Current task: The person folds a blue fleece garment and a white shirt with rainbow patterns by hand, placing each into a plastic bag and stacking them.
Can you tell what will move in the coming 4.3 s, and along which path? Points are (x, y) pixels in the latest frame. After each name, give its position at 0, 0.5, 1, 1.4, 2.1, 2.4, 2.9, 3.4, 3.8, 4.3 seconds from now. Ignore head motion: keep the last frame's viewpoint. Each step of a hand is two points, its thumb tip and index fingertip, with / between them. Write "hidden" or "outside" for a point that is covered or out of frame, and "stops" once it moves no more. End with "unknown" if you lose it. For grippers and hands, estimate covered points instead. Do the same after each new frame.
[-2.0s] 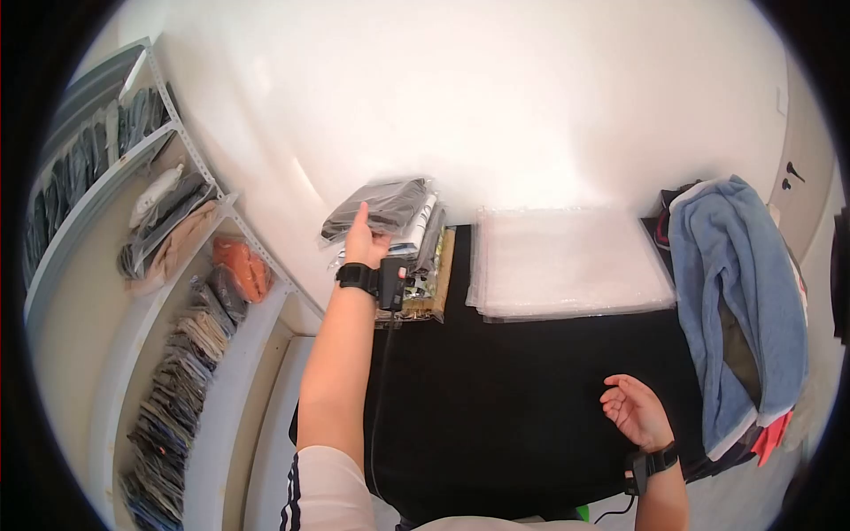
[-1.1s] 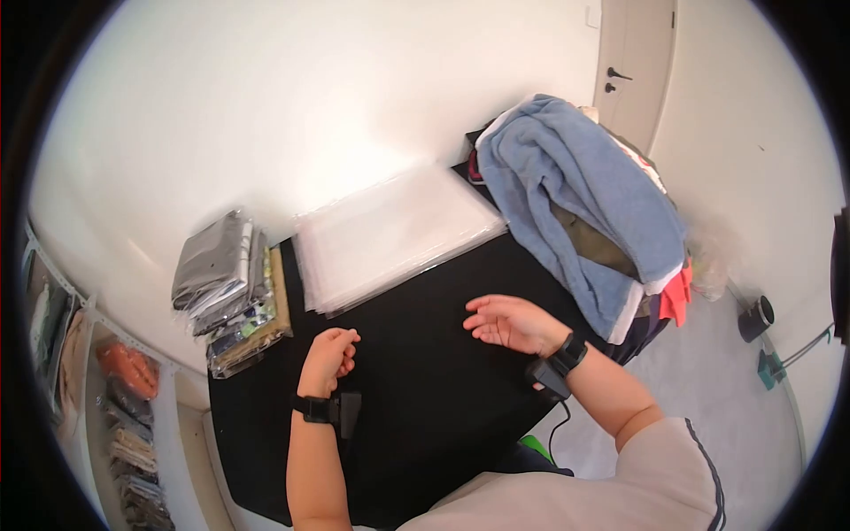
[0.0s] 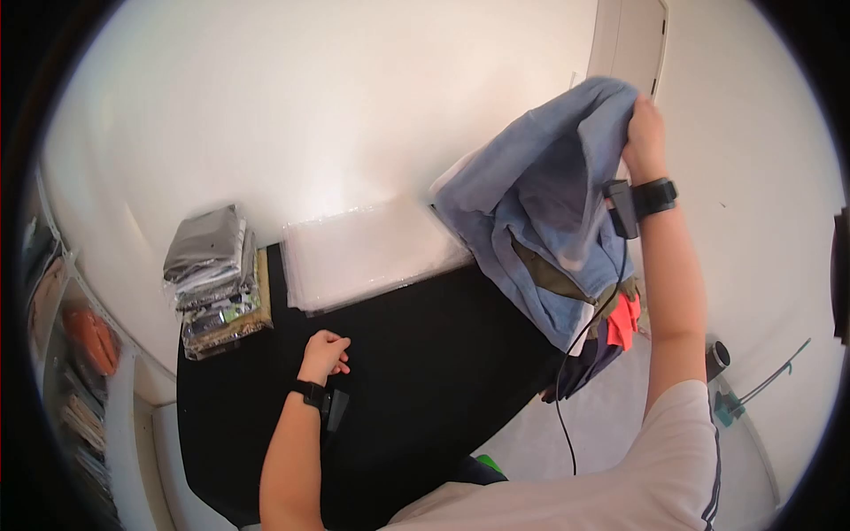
blue fleece top with white trim: (547, 199) (607, 237) (484, 327) (360, 416) (407, 325) (402, 342) (399, 336) (388, 332) (384, 338) (375, 346)
left hand: (348, 341)/(342, 344) (497, 376)/(466, 325) (173, 343)/(187, 314) unknown
right hand: (637, 95)/(621, 93) (729, 98)/(706, 54) (786, 178)/(777, 166) (697, 354)/(670, 371) (576, 375)/(572, 368) (544, 350)/(541, 328) (523, 339)/(520, 308) stops

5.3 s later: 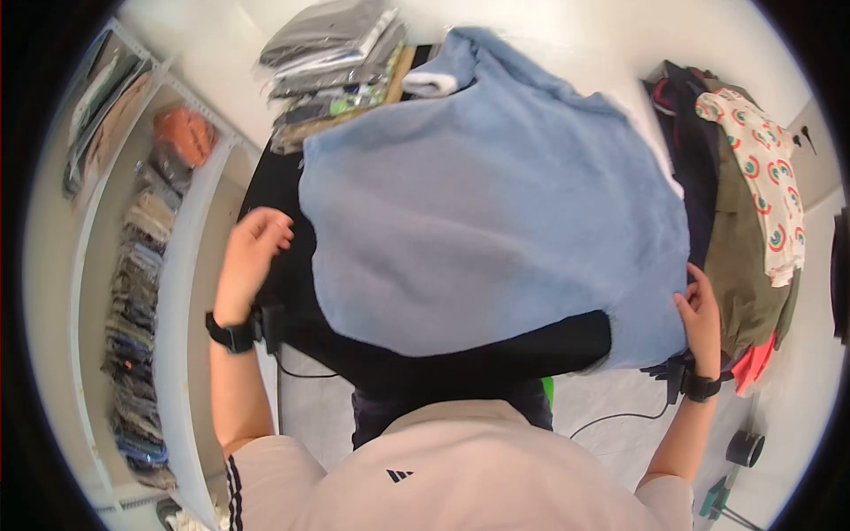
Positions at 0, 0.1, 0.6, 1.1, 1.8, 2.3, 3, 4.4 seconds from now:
blue fleece top with white trim: (491, 212) (489, 211) (480, 236) (500, 233) (491, 294) (490, 258) (513, 272) (474, 232)
left hand: (282, 219)/(289, 226) (298, 275)/(306, 281) (323, 340)/(310, 310) (354, 351)/(366, 330) (273, 367)/(278, 355) (249, 302)/(266, 286) (267, 301)/(260, 275) (306, 275)/(280, 260)
right hand: (677, 300)/(688, 266) (677, 300)/(688, 265) (677, 300)/(687, 274) (691, 344)/(688, 344) (703, 408)/(702, 375) (739, 222)/(708, 189) (770, 220)/(739, 168) (654, 278)/(673, 249)

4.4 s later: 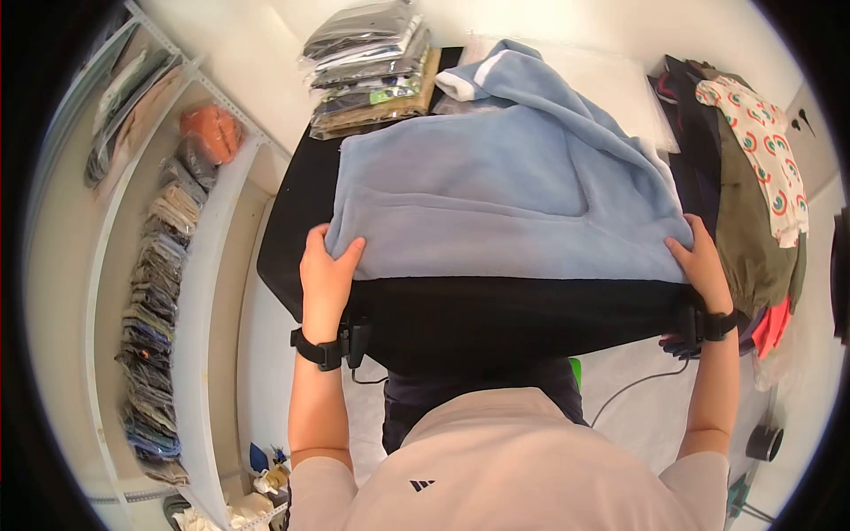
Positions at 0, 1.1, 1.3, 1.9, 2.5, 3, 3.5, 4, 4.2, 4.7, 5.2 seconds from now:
blue fleece top with white trim: (511, 192) (500, 202) (502, 202) (528, 202) (564, 201) (565, 211) (517, 210) (510, 209) (508, 206) (504, 207) (511, 192)
left hand: (352, 236)/(326, 224) (337, 260)/(331, 261) (333, 262)/(327, 275) (452, 99)/(434, 94) (509, 56)/(510, 47) (374, 188)/(403, 167) (315, 252)/(327, 238) (338, 266)/(346, 259) (338, 275)/(354, 266) (372, 292)/(372, 240) (318, 151)/(322, 136)
right hand: (670, 239)/(685, 213) (688, 237)/(681, 245) (685, 242)/(686, 253) (687, 261)/(699, 237) (689, 267)/(700, 258) (692, 269)/(701, 266) (690, 266)/(692, 248) (692, 271)/(692, 250) (692, 268)/(692, 251) (691, 268)/(693, 255) (653, 138)/(653, 122)

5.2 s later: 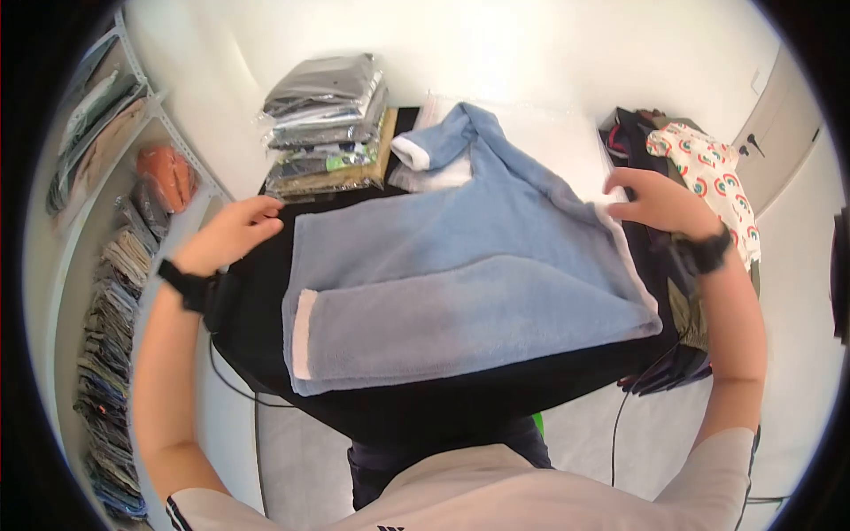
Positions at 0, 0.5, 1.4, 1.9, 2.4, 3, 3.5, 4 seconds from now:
blue fleece top with white trim: (471, 272) (459, 275) (472, 269) (460, 299) (499, 285) (530, 288) (530, 280) (530, 299)
left hand: (276, 228)/(279, 209) (301, 230)/(300, 219) (313, 221)/(327, 206) (375, 248)/(398, 225) (480, 208)/(506, 196) (360, 306)/(309, 273) (335, 216)/(273, 229) (482, 519)/(519, 483)
right hand: (613, 213)/(612, 194) (555, 194)/(555, 181) (534, 106)/(528, 101) (590, 324)/(555, 308) (612, 238)/(603, 215) (608, 232)/(601, 201) (617, 205)/(612, 207) (624, 246)/(609, 236)

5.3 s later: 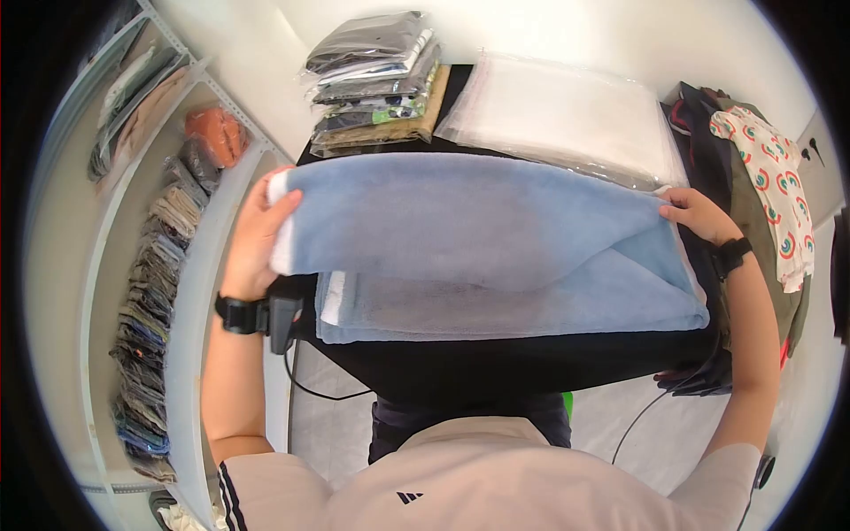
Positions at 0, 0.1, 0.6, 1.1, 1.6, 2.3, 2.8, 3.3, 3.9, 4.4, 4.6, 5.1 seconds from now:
blue fleece top with white trim: (498, 252) (498, 261) (518, 260) (519, 260) (500, 269) (486, 270) (496, 271) (558, 260) (562, 259) (559, 254) (561, 261) (522, 288)
left hand: (299, 194)/(296, 168) (325, 211)/(319, 193) (315, 227)/(317, 248) (338, 237)/(345, 239) (315, 256)/(325, 238) (311, 246)/(331, 244) (311, 248)/(328, 232) (501, 233)/(508, 223) (515, 316)/(533, 251) (507, 317)/(523, 269) (462, 254)/(444, 211) (426, 267)/(436, 235)
right hand: (662, 213)/(656, 213) (659, 209)/(661, 214) (686, 207)/(676, 187) (590, 261)/(589, 217) (664, 217)/(632, 188) (625, 215)/(615, 180) (422, 319)/(421, 270) (558, 242)/(506, 225) (542, 275)/(563, 218) (542, 295)/(575, 235) (554, 288)/(581, 244) (534, 315)/(530, 271)

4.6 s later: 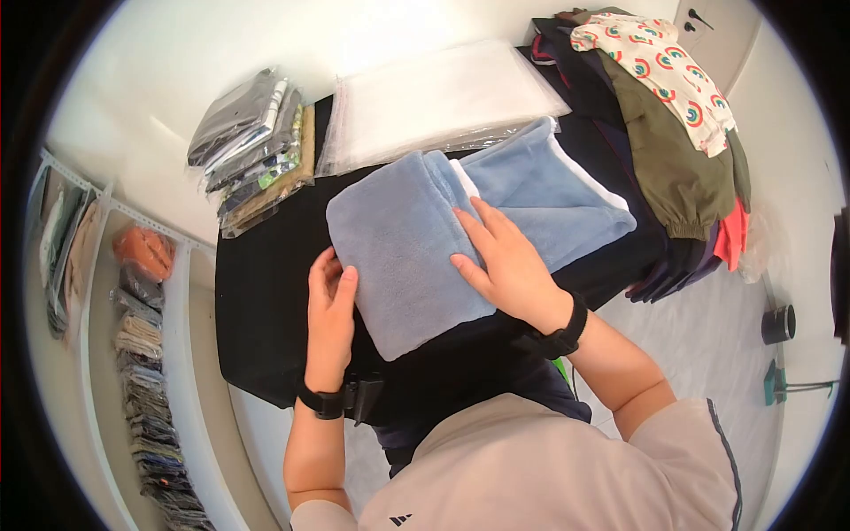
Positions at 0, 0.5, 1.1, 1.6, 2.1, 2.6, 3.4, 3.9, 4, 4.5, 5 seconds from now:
blue fleece top with white trim: (452, 236) (411, 278) (504, 217) (512, 219) (503, 225) (493, 221) (492, 215) (474, 258) stops
left hand: (360, 271)/(336, 242) (309, 297)/(319, 267) (539, 238)/(513, 167) (544, 212)/(509, 160) (516, 274)/(509, 190) (532, 260)/(521, 194) (475, 220)/(460, 189) (421, 318)/(465, 301) (427, 338)/(469, 312) (511, 334)/(533, 271) (499, 356)/(529, 304)
right hand: (456, 263)/(463, 212) (436, 296)/(421, 259) (512, 231)/(463, 227) (531, 284)/(502, 260) (492, 294)/(486, 308) (580, 208)/(564, 183) (556, 243)/(541, 186) (566, 208)/(529, 230) (570, 189)/(528, 231) (519, 219)/(509, 241) (502, 244)/(489, 243)

